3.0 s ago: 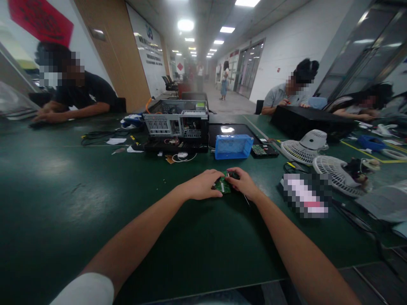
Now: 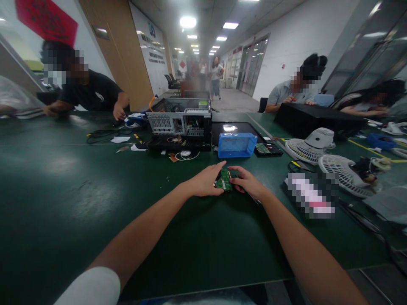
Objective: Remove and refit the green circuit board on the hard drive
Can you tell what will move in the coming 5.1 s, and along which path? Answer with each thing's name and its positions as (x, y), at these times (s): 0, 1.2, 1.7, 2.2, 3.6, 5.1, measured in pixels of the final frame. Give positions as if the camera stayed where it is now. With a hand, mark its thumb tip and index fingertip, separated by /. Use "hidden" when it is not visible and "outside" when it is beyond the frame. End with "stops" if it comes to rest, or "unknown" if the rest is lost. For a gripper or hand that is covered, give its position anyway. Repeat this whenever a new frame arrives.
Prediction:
dark-handled screwdriver: (253, 196) (248, 194) (247, 194) (243, 178) (244, 172) (241, 175)
left hand: (223, 192)/(227, 160) (211, 191)/(206, 169) (228, 204)/(232, 189) (224, 202)/(228, 187) (151, 182)/(153, 181) (217, 179)/(217, 179)
right hand: (230, 180)/(228, 168) (230, 179)/(228, 164) (229, 178)/(228, 167) (239, 173)/(237, 161) (239, 167)/(242, 153) (236, 170)/(236, 160)

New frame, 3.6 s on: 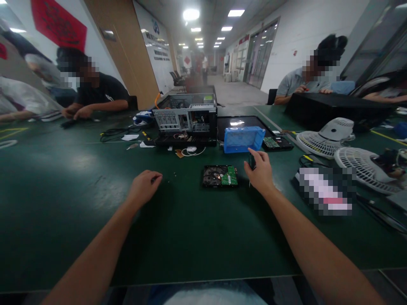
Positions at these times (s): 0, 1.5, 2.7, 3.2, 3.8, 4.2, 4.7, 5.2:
left hand: (160, 177)/(161, 176) (224, 174)/(224, 174) (221, 178)/(224, 179) stops
right hand: (247, 161)/(250, 147) (243, 165)/(243, 154) stops

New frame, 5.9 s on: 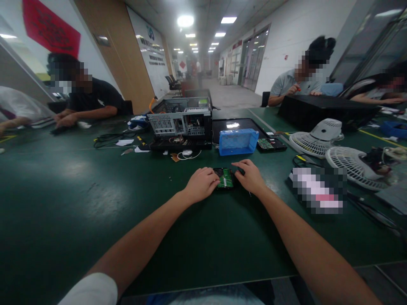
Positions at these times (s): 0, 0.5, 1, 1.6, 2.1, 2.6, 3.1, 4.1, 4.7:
black hard drive: (220, 179) (221, 179) (220, 180) (220, 174) (220, 174) (219, 174) (221, 172) (227, 172) (227, 172)
dark-handled screwdriver: (243, 175) (242, 177) (250, 192) (248, 184) (247, 178) (245, 176) (241, 176) (242, 162) (240, 163)
left hand: (219, 181)/(218, 181) (222, 190)/(223, 184) (220, 190)/(226, 187) (216, 185)/(223, 180) (230, 194)/(224, 178) (229, 191)/(221, 180) (221, 184)/(217, 177) (220, 186)/(223, 175) (222, 188)/(225, 177)
right hand: (238, 170)/(232, 163) (237, 174)/(229, 164) (229, 171)/(228, 165) (231, 172)/(235, 170) (244, 167)/(241, 162) (241, 168)/(239, 160) (244, 166)/(240, 159) (237, 163)/(243, 153) (236, 163)/(241, 154)

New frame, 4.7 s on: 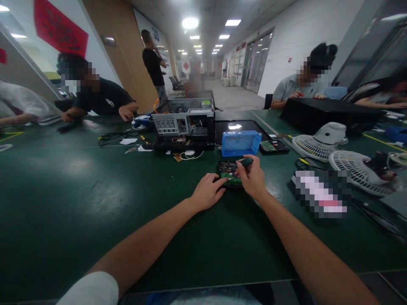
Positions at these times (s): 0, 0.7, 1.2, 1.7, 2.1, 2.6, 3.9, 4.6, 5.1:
dark-handled screwdriver: (243, 164) (240, 165) (240, 166) (234, 161) (237, 162) stops
right hand: (239, 165)/(244, 156) (236, 167)/(240, 155) (235, 167)/(241, 154) (231, 161)/(233, 144) (232, 161)/(240, 151) (237, 161)/(242, 150) stops

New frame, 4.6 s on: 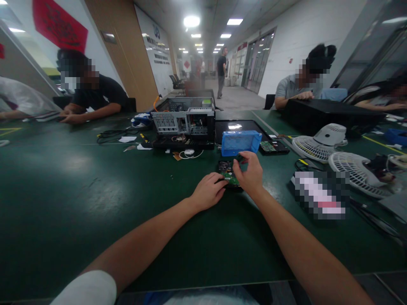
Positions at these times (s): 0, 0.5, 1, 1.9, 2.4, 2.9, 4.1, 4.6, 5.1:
left hand: (223, 189)/(230, 183) (223, 189)/(230, 182) (222, 188)/(228, 181) (219, 181)/(221, 178) (220, 182)/(221, 177) (220, 182)/(223, 177) (222, 185)/(226, 180) stops

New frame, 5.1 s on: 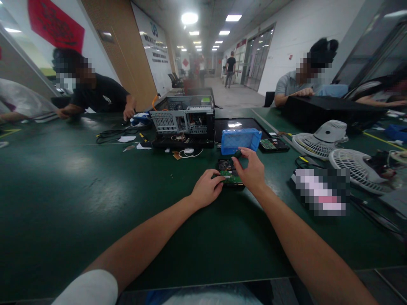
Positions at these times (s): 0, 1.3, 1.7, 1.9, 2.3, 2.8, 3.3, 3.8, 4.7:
left hand: (222, 183)/(227, 178) (222, 184)/(227, 178) (222, 183)/(227, 178) (223, 185)/(226, 178) (224, 186)/(226, 179) (224, 186)/(226, 179) (224, 186)/(226, 180) (225, 188)/(228, 180) (241, 208)/(241, 187)

